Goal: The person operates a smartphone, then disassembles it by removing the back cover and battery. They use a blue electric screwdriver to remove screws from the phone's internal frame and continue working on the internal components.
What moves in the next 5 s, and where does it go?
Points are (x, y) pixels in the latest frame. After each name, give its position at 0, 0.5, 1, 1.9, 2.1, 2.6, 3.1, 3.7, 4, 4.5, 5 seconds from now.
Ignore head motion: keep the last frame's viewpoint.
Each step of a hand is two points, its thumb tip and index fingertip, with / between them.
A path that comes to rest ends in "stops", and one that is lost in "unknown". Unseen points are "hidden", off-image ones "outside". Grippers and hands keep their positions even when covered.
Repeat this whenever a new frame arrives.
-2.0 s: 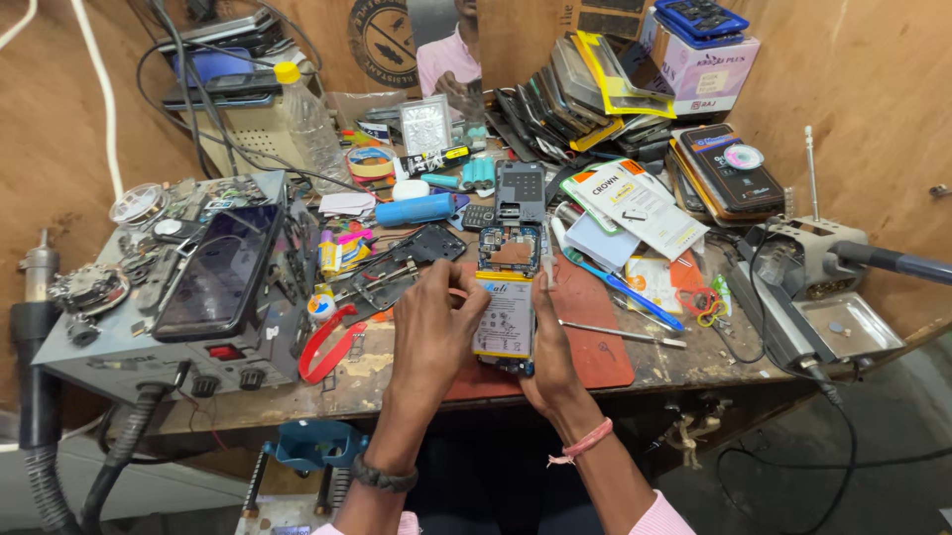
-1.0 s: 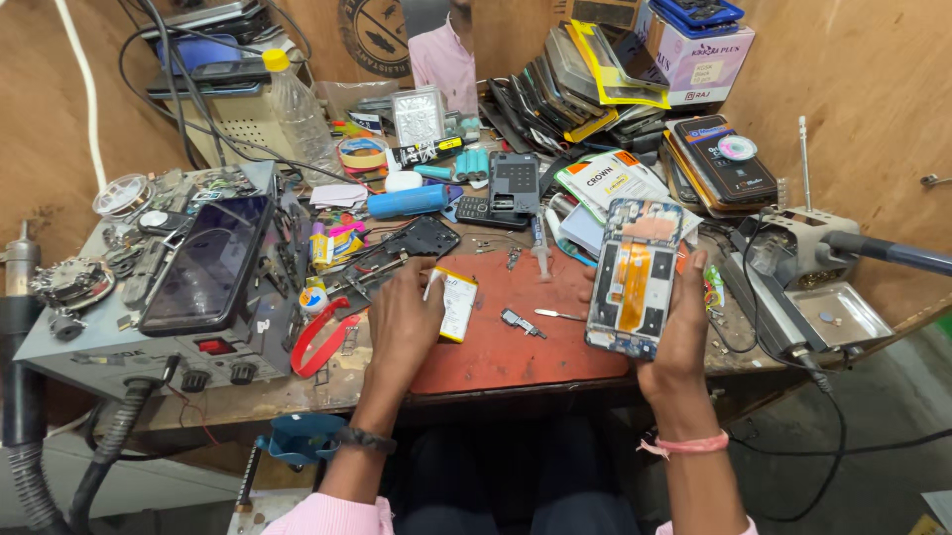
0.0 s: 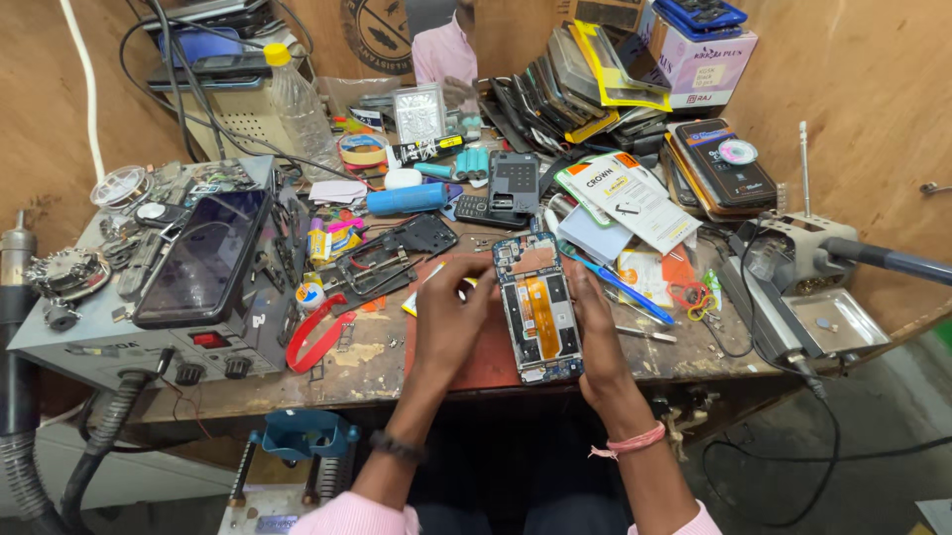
opened smartphone frame with orange flex cable: (537, 308) (527, 300) (527, 304) (533, 292) (535, 288) (536, 288) (524, 292) (522, 296) (524, 296) (519, 298) (506, 289)
phone motherboard with copper shield: (527, 256) (517, 249) (518, 253) (531, 240) (526, 236) hidden hidden hidden hidden hidden hidden
left hand: (490, 275)/(492, 263) (506, 286)/(504, 280) (511, 278)/(509, 270) (517, 269)/(504, 252) (514, 270)/(498, 251) (517, 284)/(511, 269) (521, 278)/(508, 209) (514, 275)/(516, 224) (517, 275)/(522, 228) (518, 268)/(521, 222) (493, 256)/(498, 213)
right hand: (580, 272)/(551, 257) (548, 282)/(521, 277) (533, 296)/(521, 284) (577, 275)/(543, 254) (576, 280)/(535, 263) (540, 304)/(534, 260) (514, 325)/(528, 258) (514, 319)/(533, 259) (521, 319)/(534, 260) (522, 315)/(546, 256) (519, 310)/(557, 252)

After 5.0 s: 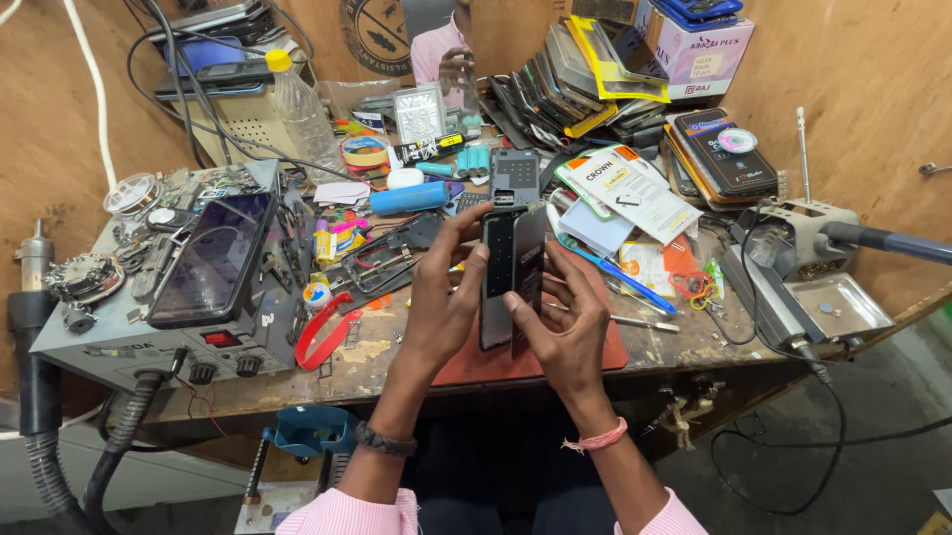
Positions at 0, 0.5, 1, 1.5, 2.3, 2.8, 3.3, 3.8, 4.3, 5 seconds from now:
opened smartphone frame with orange flex cable: (497, 279) (494, 278) (493, 279) (487, 276) (565, 284) (557, 295) (555, 296) (550, 302) (547, 306) (550, 276)
green-backed phone display panel: (528, 279) (536, 285) (553, 277) (588, 266) (599, 239) (588, 223) (588, 220) (585, 225) (574, 226) (573, 205)
phone motherboard with copper shield: hidden hidden hidden hidden (577, 232) (575, 244) (571, 244) (567, 250) (564, 251) (567, 232)
left hand: (483, 248)/(487, 205) (465, 248)/(465, 207) (476, 257)/(461, 208) (474, 259)/(456, 211) (538, 264)/(529, 244) (545, 250)/(527, 278) (541, 257)/(541, 273) (527, 259)/(531, 255) (528, 277)/(538, 261) (554, 325)/(522, 258)
right hand: (511, 300)/(547, 242) (538, 292)/(554, 242) (555, 286)/(558, 245) (580, 289)/(592, 236) (608, 264)/(575, 241) (608, 265)/(560, 244) (608, 264)/(559, 249) (594, 260)/(558, 252) (588, 260)/(552, 258) (605, 238)/(536, 234)

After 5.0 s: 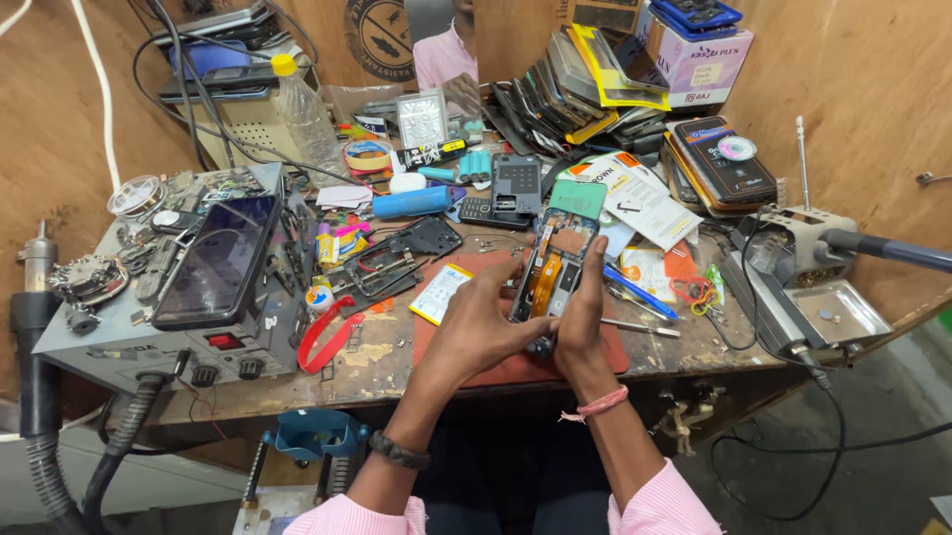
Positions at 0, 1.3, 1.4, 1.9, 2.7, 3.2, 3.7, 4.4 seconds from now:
opened smartphone frame with orange flex cable: (552, 278) (480, 247) (470, 238) (483, 181) (487, 285) (483, 286) (482, 290) (493, 307)
green-backed phone display panel: (576, 208) (571, 249) (573, 253) (553, 278) (621, 184) (614, 191) (624, 204) (624, 204)
phone motherboard with copper shield: (568, 235) hidden hidden hidden hidden (498, 266) (516, 260) (502, 257)
left hand: (555, 326)/(524, 260) (489, 276)/(472, 235) (474, 263)/(466, 229) (495, 211)/(481, 187) (477, 327)/(454, 300) (481, 331)/(452, 277) (478, 260)/(483, 263) (483, 278)/(491, 273)
right hand: (607, 241)/(538, 236) (598, 250)/(547, 237) (603, 244)/(549, 236) (585, 243)/(530, 249) (605, 188)/(616, 177) (611, 190)/(646, 182) (534, 261)/(552, 241) (533, 268)/(539, 248)

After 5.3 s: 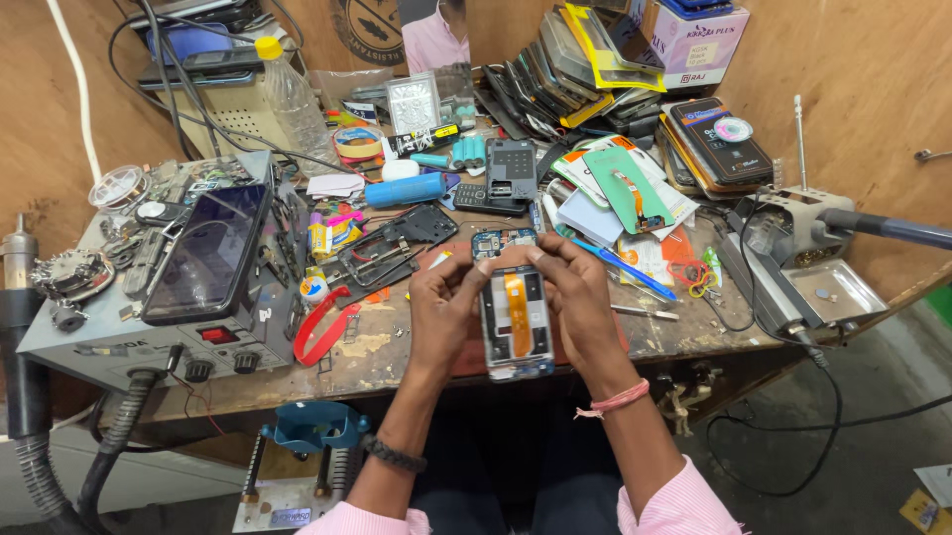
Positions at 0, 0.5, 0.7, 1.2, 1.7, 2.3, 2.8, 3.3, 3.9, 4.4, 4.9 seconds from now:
opened smartphone frame with orange flex cable: (513, 303) (520, 316) (526, 325) (521, 327) (514, 323) (519, 336) (512, 326) (504, 308) (506, 257) (503, 267) (456, 280)
phone motherboard with copper shield: (506, 250) (505, 261) (514, 269) (510, 273) (500, 271) (498, 283) (495, 274) (486, 258) (493, 209) (489, 219) (429, 233)
left hand: (488, 264)/(495, 261) (489, 259)/(498, 260) (499, 270)/(508, 269) (487, 286)/(497, 289) (477, 278)/(488, 290) (483, 269)/(497, 260) (482, 267)/(490, 266) (469, 257)/(478, 257) (487, 274)/(463, 242) (495, 272)/(466, 243) (443, 273)/(427, 257)
right hand: (533, 252)/(525, 246) (521, 260)/(510, 256) (519, 259)/(510, 258) (513, 263)/(509, 261) (512, 280)/(506, 271) (505, 293)/(501, 285) (504, 286)/(501, 275) (501, 288)/(497, 282) (520, 271)/(513, 264) (517, 277)/(506, 266) (418, 184)/(417, 154)

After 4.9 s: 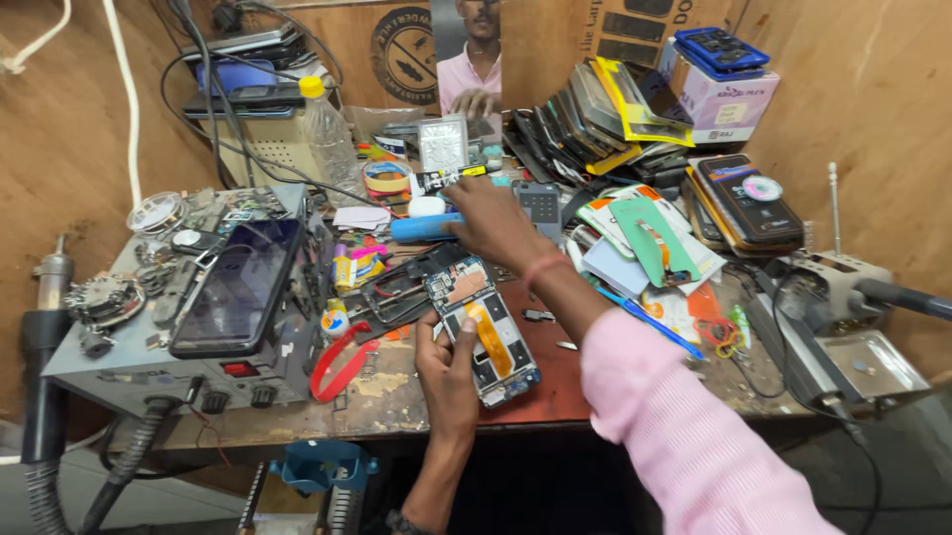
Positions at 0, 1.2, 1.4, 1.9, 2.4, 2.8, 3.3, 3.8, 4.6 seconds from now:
opened smartphone frame with orange flex cable: (482, 330) (506, 327) (512, 329) (552, 342) (547, 362) (546, 358) (546, 358) (549, 359) (554, 347)
blue electric screwdriver: (428, 227) (618, 364) (620, 374) (609, 334) (598, 336) (599, 337) (601, 338) (606, 340) (611, 337)
phone motherboard with copper shield: (458, 281) hidden hidden (483, 299) (560, 303) (560, 307) (559, 308) (564, 308) (547, 275)
left hand: (470, 323)/(454, 304) (476, 294)/(545, 301) (498, 289)/(541, 312) (555, 321)/(509, 326) (547, 298)/(540, 292) (547, 326)/(530, 326) (555, 330)/(538, 336) (553, 332)/(540, 338) (516, 285)/(532, 250)
right hand: (448, 230)/(449, 200) (621, 374)/(600, 344) (596, 358)/(593, 359) (574, 328)/(580, 305) (571, 337)/(575, 293) (571, 327)/(581, 288) (575, 327)/(581, 297) (568, 320)/(578, 300) (566, 333)/(578, 294)

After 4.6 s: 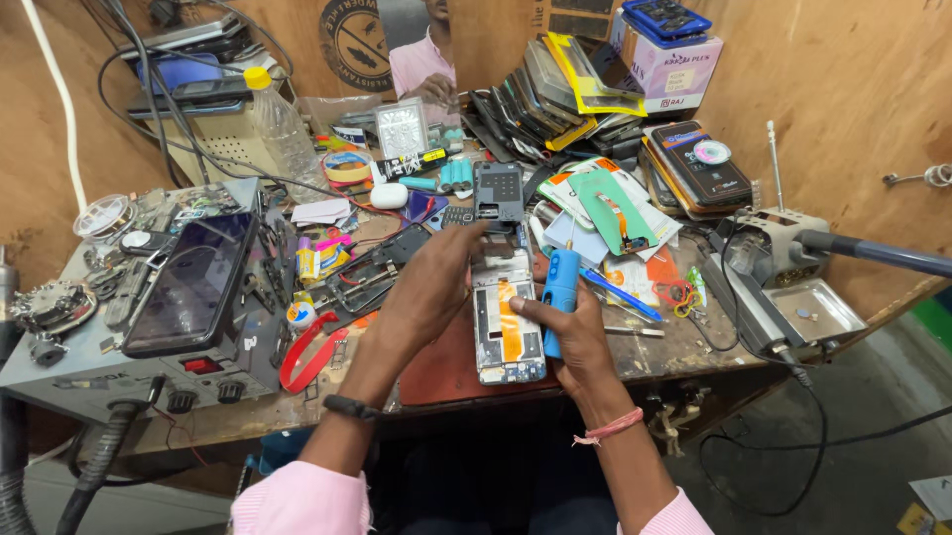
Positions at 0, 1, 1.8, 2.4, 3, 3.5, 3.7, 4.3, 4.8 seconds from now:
opened smartphone frame with orange flex cable: (507, 317) (533, 290) (468, 272) (455, 268) (449, 267) (444, 266) stops
blue electric screwdriver: (559, 302) (577, 305) (558, 391) (517, 429) (503, 432) (494, 427) (489, 424) (489, 418) (481, 417)
phone motherboard with copper shield: (494, 247) (467, 270) hidden hidden hidden hidden hidden hidden hidden
left hand: (465, 259)/(478, 223) (532, 342)/(518, 280) (421, 250)/(490, 245) (407, 249)/(474, 242) (400, 247)/(467, 238) (395, 248)/(460, 239) stops
right hand: (516, 301)/(527, 264) (553, 281)/(559, 266) (538, 390)/(549, 373) (502, 431)/(510, 400) (487, 428)/(494, 406) (476, 425)/(488, 399) (473, 422)/(489, 394) (472, 416)/(493, 386) (463, 411)/(478, 401)

